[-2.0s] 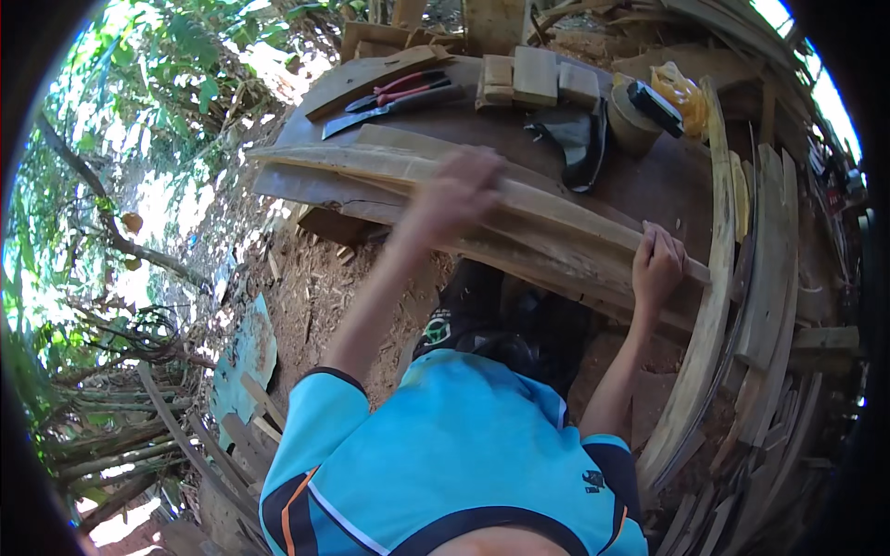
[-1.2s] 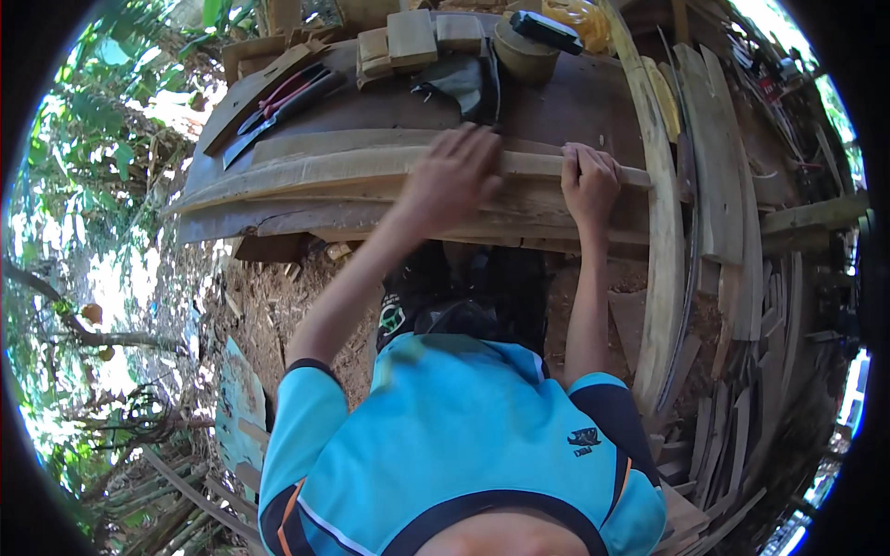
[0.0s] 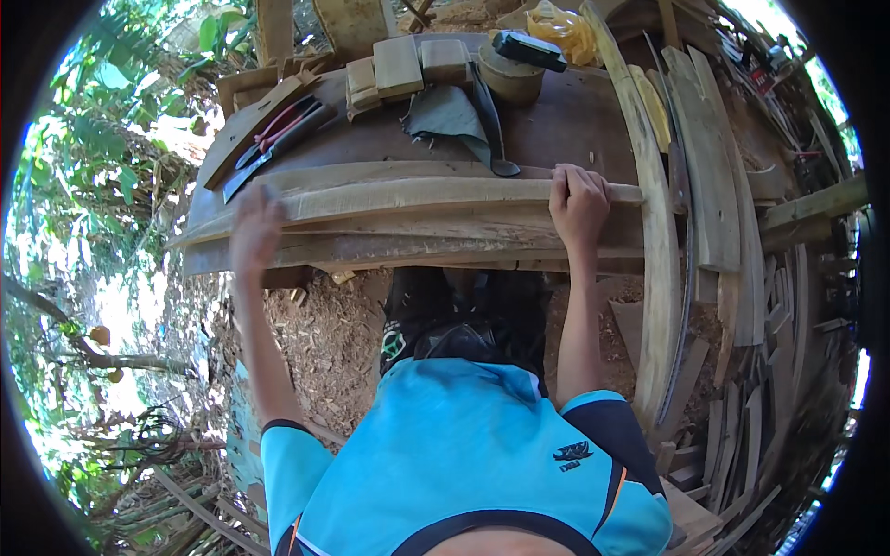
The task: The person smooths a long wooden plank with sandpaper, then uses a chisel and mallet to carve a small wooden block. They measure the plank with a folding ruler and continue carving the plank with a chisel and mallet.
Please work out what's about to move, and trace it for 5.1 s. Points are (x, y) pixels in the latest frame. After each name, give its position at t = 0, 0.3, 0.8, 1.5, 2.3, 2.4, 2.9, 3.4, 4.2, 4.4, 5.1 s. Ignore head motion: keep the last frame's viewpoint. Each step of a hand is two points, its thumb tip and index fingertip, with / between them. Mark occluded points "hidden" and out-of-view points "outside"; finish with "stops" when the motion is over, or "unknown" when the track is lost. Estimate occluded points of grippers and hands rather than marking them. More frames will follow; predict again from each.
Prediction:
long tapered wooden plank: (410, 192) (394, 192) (376, 193) (382, 195) (382, 194) (377, 193) (423, 195) (428, 190) (416, 189) (394, 183) (407, 168)
round sandpaper disc: (264, 203) (521, 176) (217, 227) (222, 224) (259, 207) (216, 220) (240, 209) (495, 161) (504, 182) (606, 176) (493, 155)
left hand: (279, 203)/(264, 183) (548, 204)/(537, 161) (226, 220)/(212, 207) (233, 215)/(220, 201) (269, 211)/(252, 188) (217, 221)/(205, 206) (244, 216)/(232, 197) (494, 195)/(511, 162) (329, 179)/(331, 181) (325, 164)/(320, 181) (336, 142)/(320, 166)
right hand: (560, 170)/(560, 172) (568, 165)/(564, 165) (573, 166)/(569, 166) (577, 167)/(574, 170) (579, 171)/(574, 171) (573, 168)/(570, 167) (561, 171)/(562, 175) (491, 191)/(494, 153) (515, 192)/(525, 163) (587, 184)/(603, 159) (503, 170)/(510, 136)

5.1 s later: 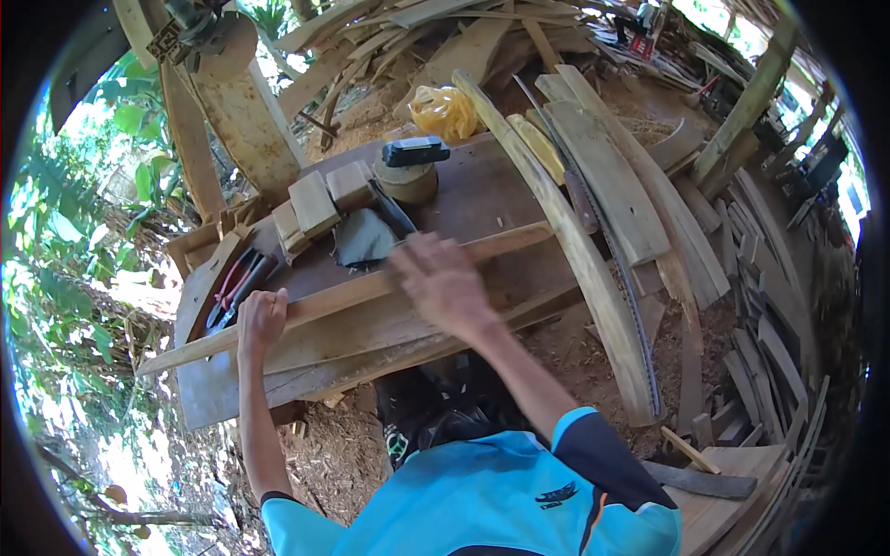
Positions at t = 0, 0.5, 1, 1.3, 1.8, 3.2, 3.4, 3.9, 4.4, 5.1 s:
long tapered wooden plank: (348, 293) (333, 297) (321, 304) (323, 301) (325, 297) (330, 323) stops
round sandpaper disc: (410, 260) (505, 227) (504, 228) (488, 227) (466, 236) (495, 229) (398, 280) (497, 219) (502, 220) (438, 261)
left hand: (281, 290)/(275, 314) (284, 290)/(278, 311) (284, 292)/(279, 312) (285, 291)/(279, 310) (287, 283)/(282, 300) (300, 325)/(296, 326) (309, 329)/(298, 326) (325, 342)/(305, 311) (326, 349)/(302, 313) (326, 355)/(299, 318)
right hand: (423, 269)/(419, 237) (481, 243)/(479, 217) (476, 243)/(487, 214) (458, 248)/(463, 217) (440, 259)/(444, 228) (491, 241)/(493, 212) (398, 299)/(391, 268) (494, 232)/(494, 206) (504, 235)/(505, 205) (450, 278)/(441, 246)

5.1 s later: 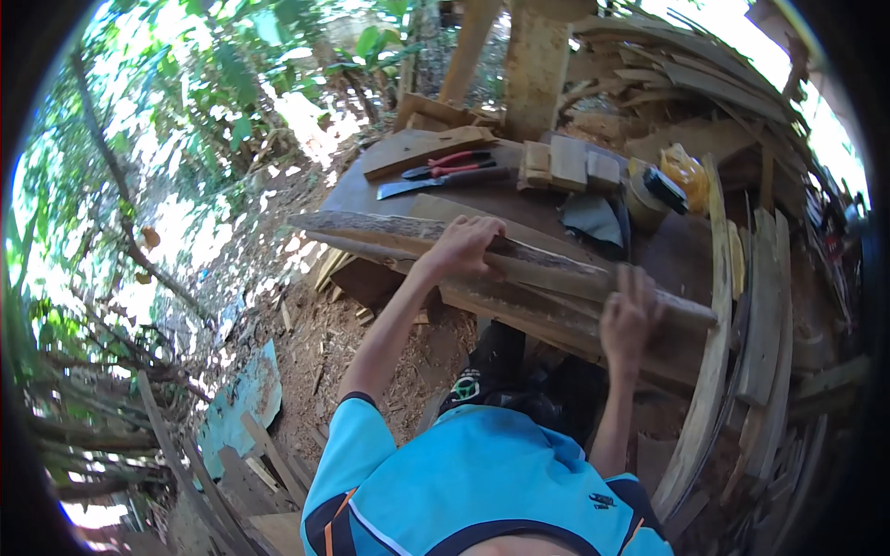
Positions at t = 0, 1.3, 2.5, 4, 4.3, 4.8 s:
long tapered wooden plank: (517, 257) (539, 276) (508, 270) (541, 261) (548, 263) (540, 261)
round sandpaper disc: (629, 281) (667, 295) (555, 260) (517, 245) (478, 231) (419, 213)
left hand: (496, 275)/(501, 231) (488, 277)/(499, 245) (595, 285)/(601, 251) (525, 240)/(512, 228) (495, 227)/(483, 226) (434, 206)/(427, 208)
right hand: (627, 300)/(638, 272) (638, 300)/(660, 280) (636, 281)/(641, 270) (637, 277)/(642, 285) stops

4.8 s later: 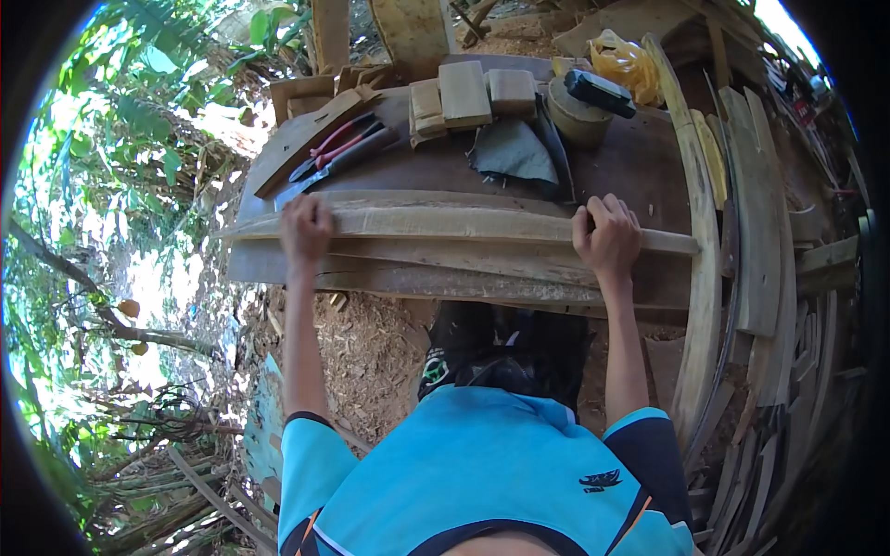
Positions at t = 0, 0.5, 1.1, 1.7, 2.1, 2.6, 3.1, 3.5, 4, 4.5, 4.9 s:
long tapered wooden plank: (466, 222) (458, 222) (451, 220) (452, 222) (450, 223) (441, 221) (447, 221) (437, 224) (468, 226) (460, 227) (451, 226)
round sandpaper disc: (320, 214) (339, 220) (381, 219) (410, 223) (333, 229) (263, 232) (390, 224) (499, 227) (406, 222) (315, 224) (556, 220)
left hand: (332, 200)/(328, 204) (336, 215)/(333, 215) (378, 209)/(376, 213) (407, 213)/(403, 213) (339, 221)/(342, 224) (276, 228)/(274, 231) (392, 216)/(393, 217) (499, 215)/(493, 212) (413, 215)/(411, 220) (325, 218)/(330, 219) (552, 210)/(551, 204)

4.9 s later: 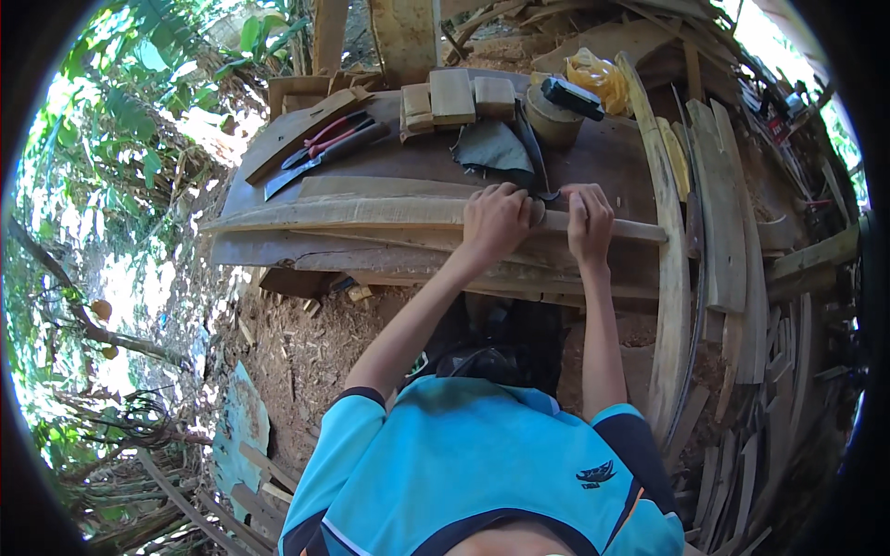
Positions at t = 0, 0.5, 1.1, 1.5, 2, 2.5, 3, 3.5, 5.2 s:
long tapered wooden plank: (434, 211) (436, 211) (437, 212) (440, 220) (436, 222) (429, 220) (430, 203) (431, 209) (352, 209)
round sandpaper disc: (531, 210) (571, 216) (591, 207) (620, 217) (625, 221) (480, 214) (570, 189) (567, 182) (544, 237)
left hand: (527, 200)/(526, 195) (365, 202)/(355, 191) (378, 225)/(367, 190) (376, 243)/(365, 202) (376, 249)/(361, 221) (372, 243)/(363, 221) (370, 218)/(367, 190) (387, 221)/(366, 195) unknown
right hand: (566, 198)/(565, 191) (560, 223)/(574, 209) (577, 220)/(587, 187) (592, 223)/(613, 197) (595, 225)/(614, 201) (469, 231)/(469, 199) (571, 194)/(577, 187) (567, 184)/(575, 187) (298, 166)/(329, 82)

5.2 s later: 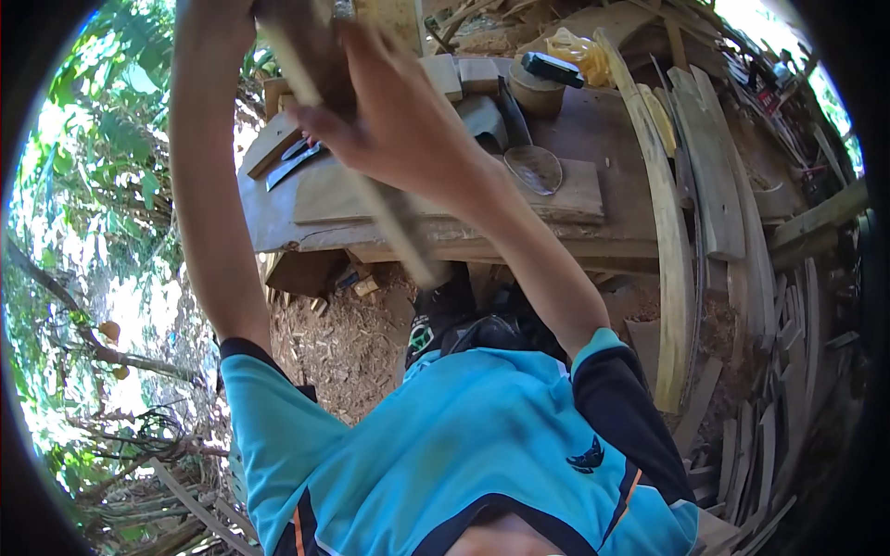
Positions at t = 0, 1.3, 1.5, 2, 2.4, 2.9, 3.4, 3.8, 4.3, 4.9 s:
long tapered wooden plank: (355, 153) (447, 176) (445, 174) (437, 165) (443, 160) (444, 158) (429, 156) (428, 181) (389, 193) (389, 193)
round sandpaper disc: (533, 170) (651, 135) (577, 100) (577, 100) hidden hidden hidden hidden hidden hidden
wooden-handled chisel: (681, 174) hidden hidden (684, 169) (685, 167) (697, 177) (681, 178) (680, 177) (674, 143) (319, 312)
right hand: (306, 117)/(331, 51) (660, 155)/(669, 149) (656, 157)/(677, 138) (679, 194)/(688, 173) (684, 195)/(693, 177) (711, 199)/(722, 198) (710, 197)/(719, 197) (713, 195)/(719, 200) (750, 147)/(731, 118) (375, 184)/(364, 168)

